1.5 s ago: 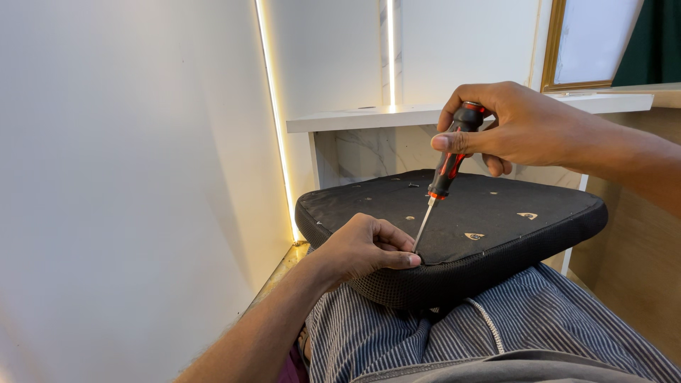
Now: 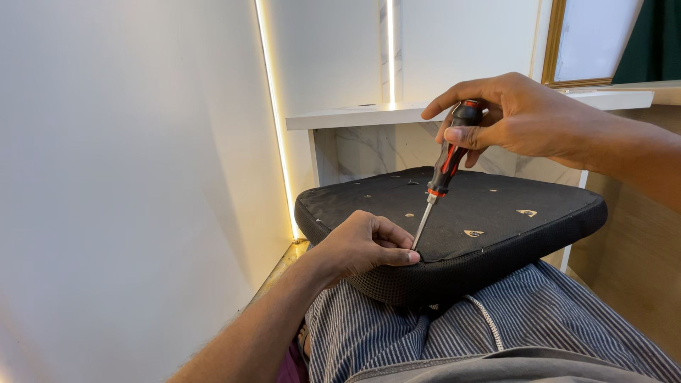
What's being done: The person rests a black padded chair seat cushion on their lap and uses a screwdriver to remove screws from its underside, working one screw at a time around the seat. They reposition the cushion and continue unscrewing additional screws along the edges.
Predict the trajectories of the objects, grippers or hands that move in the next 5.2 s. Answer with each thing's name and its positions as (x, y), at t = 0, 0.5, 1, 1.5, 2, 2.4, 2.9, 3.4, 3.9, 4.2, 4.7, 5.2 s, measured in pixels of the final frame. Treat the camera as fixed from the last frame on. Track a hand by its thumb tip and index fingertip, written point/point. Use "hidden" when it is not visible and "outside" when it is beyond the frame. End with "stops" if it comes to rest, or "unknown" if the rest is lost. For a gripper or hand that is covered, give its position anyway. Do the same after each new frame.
red and black screwdriver: (444, 172) (444, 173) (438, 173) (439, 172) (435, 170) (433, 175) (431, 177) (433, 176) (436, 178) (426, 178) stops
left hand: (415, 260)/(410, 252) (417, 261)/(410, 251) (417, 255)/(410, 250) (426, 236)/(412, 226) (432, 230)/(423, 228) (426, 232)/(427, 227) (424, 235)/(433, 240) (422, 237)/(428, 232) (422, 234)/(425, 237) (422, 237)/(428, 241) (417, 248)/(427, 247) (416, 248)/(427, 248)
right hand: (441, 136)/(427, 118) (443, 140)/(446, 132) (432, 148)/(449, 138) (429, 126)/(439, 114) (443, 121)/(427, 106) (446, 135)/(416, 105) (427, 138)/(426, 122) (441, 130)/(421, 116) (438, 129)/(445, 121) (436, 138)/(413, 123) (421, 150)/(414, 136) (423, 149)/(420, 139)

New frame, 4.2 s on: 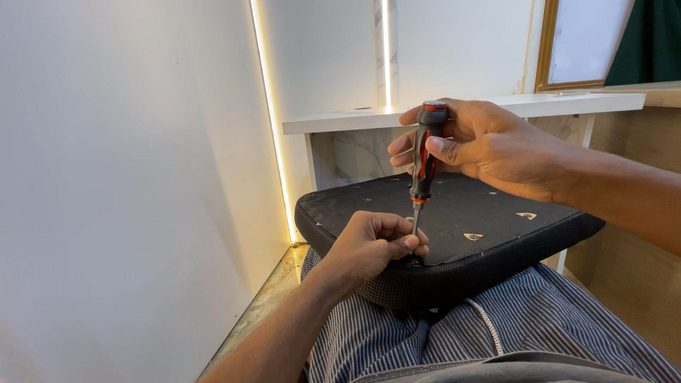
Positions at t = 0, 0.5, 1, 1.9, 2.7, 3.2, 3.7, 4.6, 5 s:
left hand: (419, 239)/(425, 243) (414, 250)/(424, 248) (413, 250)/(424, 250) (411, 242)/(422, 243) (408, 241)/(417, 243) (411, 249)/(418, 247) (409, 248)/(418, 248) (411, 254)/(418, 252) (411, 258)/(418, 255)
right hand: (432, 141)/(408, 125) (417, 152)/(410, 138) (419, 152)/(416, 141) (413, 169)/(406, 167) (409, 165)/(395, 165) (406, 184)/(412, 176) (409, 176)/(397, 180) (410, 170)/(392, 163) (405, 179)/(396, 174)

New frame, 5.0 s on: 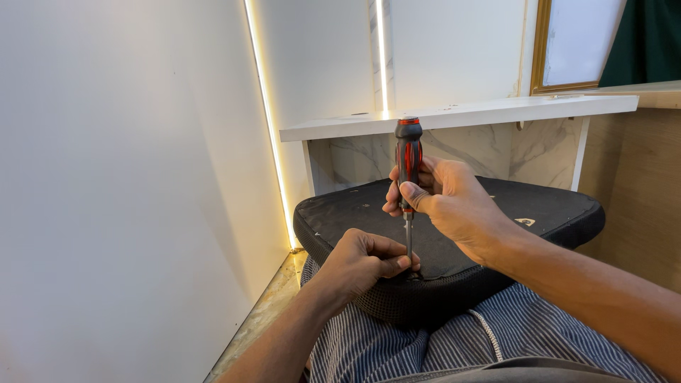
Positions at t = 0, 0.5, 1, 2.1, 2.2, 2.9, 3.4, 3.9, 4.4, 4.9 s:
black padded seat cushion: (441, 239) (441, 239) (441, 239) (448, 233) (448, 232) (441, 231) (429, 238) (432, 250) (439, 258) (445, 268)
red and black screwdriver: (409, 191) (409, 189) (410, 189) (512, 192) (527, 193) (600, 218) (604, 217) (604, 206) (590, 192) (580, 198)
left hand: (408, 263)/(415, 260) (407, 265)/(415, 262) (407, 265)/(414, 262) (382, 253)/(323, 258) (381, 249)/(343, 266) (362, 254)/(345, 277) (326, 269)/(306, 290) (303, 280)/(285, 310) (281, 256)/(283, 284) (280, 256)/(287, 283)
right hand: (400, 186)/(391, 181) (396, 189)/(394, 182) (395, 191)/(401, 183) (499, 205)/(515, 204) (522, 206)/(537, 203) (573, 194)/(578, 207) (578, 196)/(578, 209) (561, 197)/(572, 225) (566, 200)/(567, 209) (548, 196)/(564, 213)

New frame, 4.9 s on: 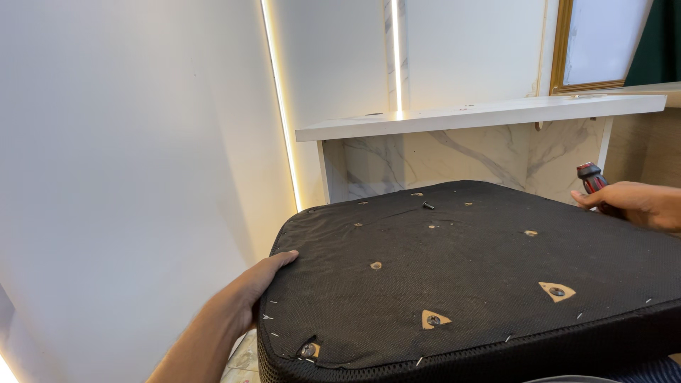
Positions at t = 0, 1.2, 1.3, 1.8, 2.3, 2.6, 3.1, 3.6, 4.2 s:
black padded seat cushion: (460, 269) (458, 275) (459, 275) (458, 275) (443, 268) (451, 263) (446, 259) (445, 259) (426, 251)
red and black screwdriver: (606, 200) (562, 201) (565, 202) (582, 210) (594, 237) (601, 233) (615, 229) (606, 226) (619, 240)
left hand: (292, 253)/(299, 279) (395, 265)/(363, 270) (415, 288)/(375, 266) (344, 304)/(348, 295) (248, 252)/(241, 255) (292, 263)/(248, 296) (294, 248)/(271, 272) (348, 262)/(302, 279) (317, 248)/(306, 257)
right hand: (572, 196)/(589, 215) (542, 211)/(564, 218) (543, 213)/(570, 224) (556, 220)/(585, 235) (554, 236)/(589, 265) (551, 218)/(573, 234) (574, 213)/(582, 222) (569, 200)/(573, 213) (566, 207)/(586, 216)

